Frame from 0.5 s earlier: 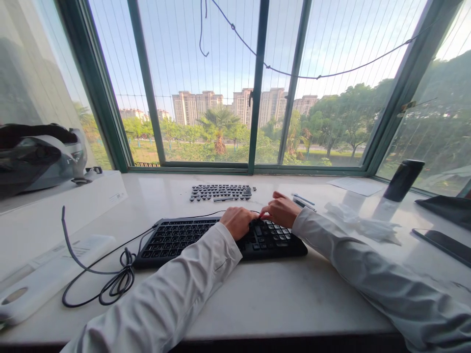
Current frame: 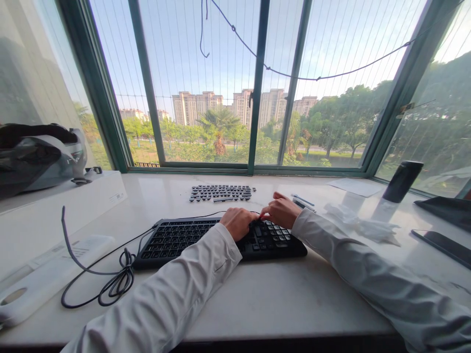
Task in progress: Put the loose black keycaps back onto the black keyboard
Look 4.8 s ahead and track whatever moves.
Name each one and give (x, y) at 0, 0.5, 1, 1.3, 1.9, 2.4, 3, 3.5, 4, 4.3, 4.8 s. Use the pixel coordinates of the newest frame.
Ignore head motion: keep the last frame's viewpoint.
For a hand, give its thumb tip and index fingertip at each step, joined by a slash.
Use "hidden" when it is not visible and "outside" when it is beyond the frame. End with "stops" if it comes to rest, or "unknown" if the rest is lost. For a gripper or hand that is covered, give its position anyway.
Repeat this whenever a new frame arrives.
left hand: (248, 223)/(259, 221) (249, 222)/(256, 222) (251, 223)/(258, 222) (251, 223)/(258, 221) (253, 222)/(258, 222) (257, 223)/(255, 226) (250, 219)/(250, 222) (245, 220)/(248, 220) (246, 220)/(246, 221) (246, 221)/(246, 223) (243, 218)/(244, 220)
right hand: (262, 219)/(262, 218) (262, 219)/(261, 221) (261, 218)/(261, 217) (260, 217)/(260, 216) (264, 222)/(266, 224) (263, 224)/(267, 227) (264, 222)/(260, 222) (266, 194)/(265, 193) (257, 185)/(258, 187) (254, 187)/(255, 187) (257, 183)/(259, 184)

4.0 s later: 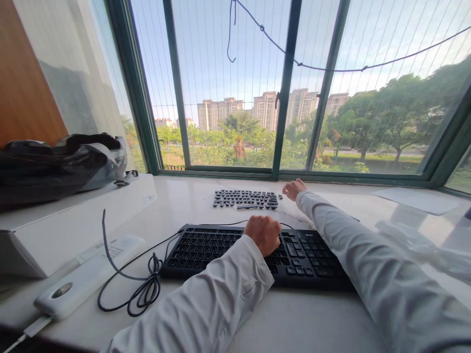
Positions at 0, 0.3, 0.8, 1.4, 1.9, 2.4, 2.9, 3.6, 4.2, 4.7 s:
small black keycap: hidden (282, 192) (285, 191) (283, 231) (283, 232) (283, 233) (283, 233) (285, 236) (286, 236) hidden
left hand: (274, 234)/(274, 235) (275, 235)/(275, 237) (271, 231)/(272, 233) (267, 227)/(268, 228) (268, 229)/(269, 229) (268, 229)/(270, 229) (276, 234)/(280, 234) (284, 236)/(278, 239) (277, 233)/(275, 235) (275, 232)/(275, 234)
right hand: (283, 193)/(284, 194) (279, 194)/(281, 195) (284, 190)/(286, 191) (284, 230)/(284, 231) (285, 231)/(284, 231) (285, 232)/(284, 233) (287, 235)/(291, 239) (288, 240)/(295, 245) (289, 237)/(288, 240) (294, 222)/(291, 222)

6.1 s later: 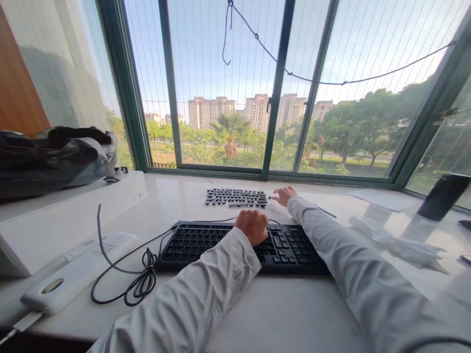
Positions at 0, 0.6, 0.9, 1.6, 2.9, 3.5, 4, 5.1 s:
small black keycap: (269, 197) (270, 198) (271, 197) (275, 213) (284, 233) stops
left hand: (262, 226)/(263, 226) (263, 226)/(264, 224) (263, 226)/(264, 224) (270, 223)/(273, 220) (277, 234)/(269, 234) (275, 234)/(264, 237) (275, 234)/(270, 236) (272, 233)/(274, 232)
right hand: (273, 197)/(274, 194) (272, 196)/(273, 196) (270, 198)/(272, 196) (276, 212)/(276, 210) (278, 232)/(276, 232) stops

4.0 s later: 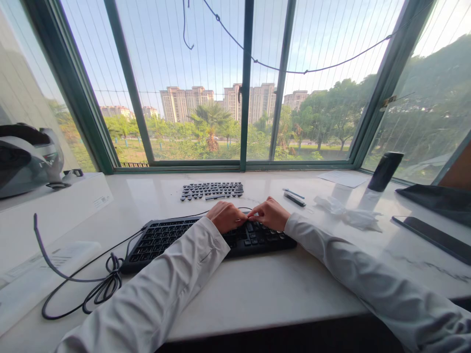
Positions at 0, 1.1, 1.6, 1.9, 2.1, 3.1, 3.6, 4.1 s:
right hand: (249, 219)/(248, 218) (249, 219)/(248, 217) (249, 218)/(248, 217) (250, 218)/(248, 217) (249, 218)/(247, 217) (249, 223)/(255, 227) (251, 219)/(255, 223) (268, 218)/(267, 205)

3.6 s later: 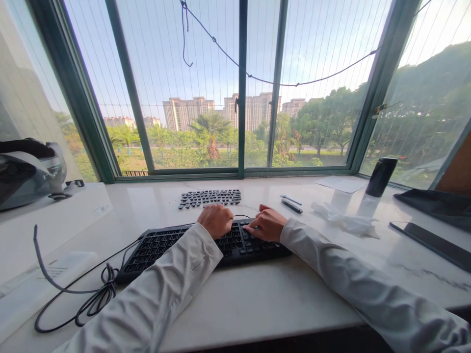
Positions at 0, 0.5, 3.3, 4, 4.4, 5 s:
black keyboard: (208, 248) (208, 248) (231, 237) (221, 241) (220, 251) (222, 251)
left hand: (231, 220)/(231, 223) (227, 231)/(221, 217) unknown
right hand: (247, 227)/(252, 231) (264, 226)/(263, 213) (280, 211)/(285, 216) (251, 215)/(252, 214) (251, 218)/(253, 221) (252, 220)/(255, 222)

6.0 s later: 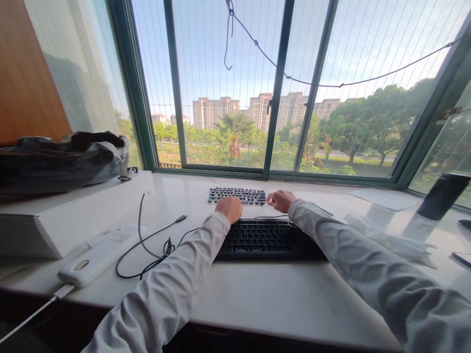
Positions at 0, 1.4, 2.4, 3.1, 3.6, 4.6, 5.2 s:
small black keycap: (269, 200) (264, 212) (265, 212) (288, 236) (287, 245) (287, 248) (287, 250)
left hand: (242, 206)/(237, 208) (251, 206)/(245, 210) (253, 205)/(247, 209) (280, 229)/(280, 228) (284, 245)/(289, 247) (284, 249)/(274, 250) (286, 250)/(275, 252)
right hand: (268, 204)/(268, 203) (265, 207)/(265, 205) (267, 213)/(264, 209) (294, 239)/(289, 235) (293, 249)/(287, 243) (290, 251)/(289, 246) (291, 250)/(299, 256)

